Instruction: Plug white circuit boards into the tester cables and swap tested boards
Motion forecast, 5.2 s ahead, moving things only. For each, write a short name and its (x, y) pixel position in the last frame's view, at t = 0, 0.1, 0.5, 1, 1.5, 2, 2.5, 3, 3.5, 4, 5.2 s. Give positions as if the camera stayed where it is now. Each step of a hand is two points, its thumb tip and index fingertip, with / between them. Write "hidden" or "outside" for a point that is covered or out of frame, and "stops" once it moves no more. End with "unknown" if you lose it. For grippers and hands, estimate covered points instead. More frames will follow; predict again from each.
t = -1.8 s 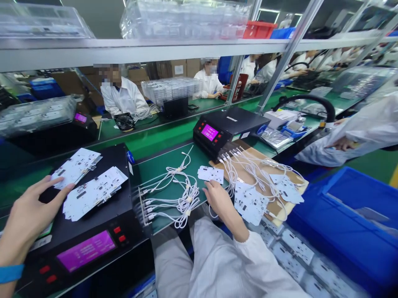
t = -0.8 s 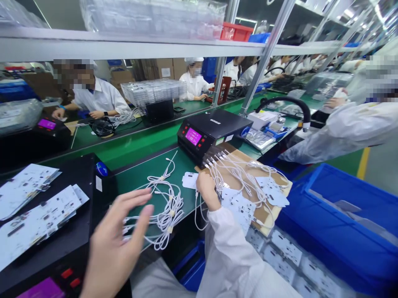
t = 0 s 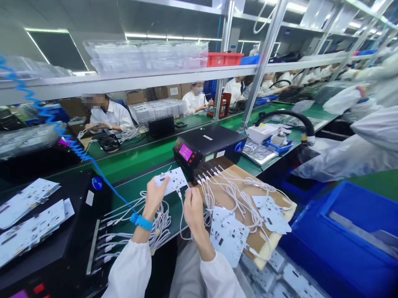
white circuit board: (171, 180) (170, 178) (161, 173) (181, 175) (210, 181) (217, 186) (220, 190) (216, 186) (207, 181) (209, 189) (224, 209)
white circuit board: (223, 220) (223, 220) (223, 220) (223, 220) (226, 210) (229, 200) (224, 195) (218, 190) (209, 184) (210, 192) hidden
white circuit board: (230, 239) (230, 239) (230, 239) (230, 239) (230, 239) (230, 239) (230, 239) (230, 239) (230, 239) (230, 239) (230, 223)
white tester cable: (182, 228) (182, 230) (173, 210) (178, 228) (178, 216) stops
left hand: (171, 176)/(167, 178) (170, 174)/(166, 175) (157, 170)/(155, 169) (174, 176)/(163, 166) (213, 187)/(212, 178) (226, 194)/(221, 184) (221, 188)/(222, 189) (212, 185)/(213, 184) (204, 181)/(204, 181) (204, 189)/(203, 191) (225, 212)/(224, 209)
right hand: (188, 189)/(183, 195) (185, 191)/(180, 196) (169, 186)/(170, 185) (175, 196)/(182, 188) (212, 215)/(216, 213) (231, 184)/(234, 192) (229, 181)/(230, 189) (228, 201)/(227, 207) (225, 201)/(224, 199) (219, 232)/(218, 220) (236, 211)/(241, 222)

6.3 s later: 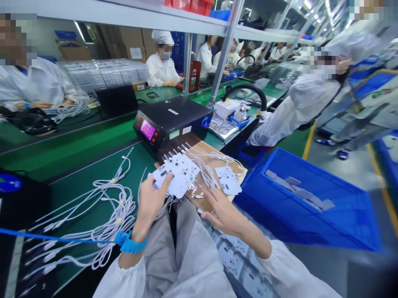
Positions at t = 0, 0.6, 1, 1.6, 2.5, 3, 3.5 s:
white circuit board: (175, 174) (200, 156) (204, 158) (199, 169) (202, 170) (197, 169) (198, 186)
white circuit board: (180, 181) (206, 161) hidden hidden hidden hidden hidden
white circuit board: (228, 180) (226, 181) (226, 174) (207, 179) (206, 173) (200, 172) (203, 189)
left hand: (173, 172)/(169, 170) (200, 156)/(198, 154) (203, 158)/(200, 157) (204, 170)/(196, 169) (198, 167)/(197, 164) (192, 165)/(192, 163) (191, 176)/(192, 177)
right hand: (202, 214)/(199, 186) (223, 174)/(219, 171) (222, 166)/(223, 168) (204, 166)/(208, 168) (216, 183)/(215, 184) (217, 176)/(216, 170) (234, 179)/(231, 171)

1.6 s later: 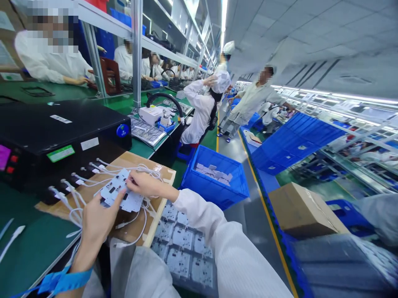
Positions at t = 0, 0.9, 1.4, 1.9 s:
white circuit board: (119, 189) (120, 190) (107, 193) (104, 219)
white circuit board: (130, 198) (124, 193) (111, 197) (108, 222)
left hand: (124, 189)/(117, 189) (112, 188)/(113, 184) (96, 192)/(102, 187) (83, 214)/(99, 207)
right hand: (127, 183)/(131, 184) (142, 199)/(143, 199) (143, 190)/(144, 183) (158, 188)/(158, 179)

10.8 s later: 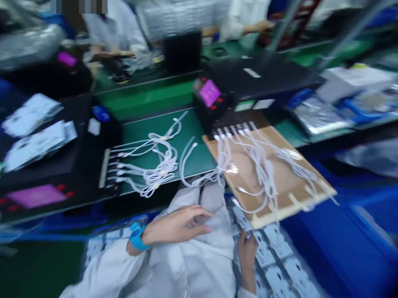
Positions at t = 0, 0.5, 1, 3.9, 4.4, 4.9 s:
clear plastic tray: (109, 246) (109, 246) (108, 297) hidden hidden hidden
white circuit board: hidden hidden hidden (112, 164) (108, 152) (71, 147)
left hand: (214, 231)/(215, 217) (170, 264)/(186, 238) unknown
right hand: (242, 228)/(247, 227) (183, 208)/(179, 212) (115, 244)/(118, 239) unknown

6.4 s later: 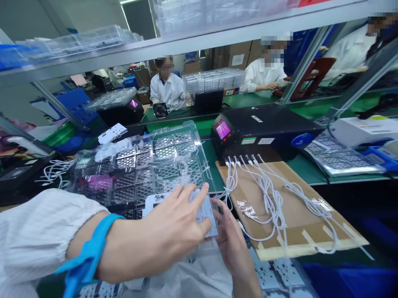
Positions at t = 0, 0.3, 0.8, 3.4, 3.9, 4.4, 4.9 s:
clear plastic tray: (142, 180) (150, 180) (148, 179) hidden hidden hidden hidden
white circuit board: (183, 211) (184, 217) (195, 224) (200, 142) (201, 142) (204, 135) (203, 169)
white circuit board: (185, 216) (185, 222) (197, 228) (198, 144) (199, 145) (202, 140) (199, 174)
white circuit board: (188, 225) (187, 227) (198, 233) hidden hidden hidden hidden
left hand: (194, 227)/(199, 220) (211, 234)/(216, 219) (210, 250)/(223, 233) (217, 137)/(211, 134) (211, 137)/(208, 132) (213, 134)/(210, 122) (208, 170)/(196, 152)
right hand: (222, 209)/(209, 198) (233, 208)/(213, 196) (241, 215)/(221, 202) unknown

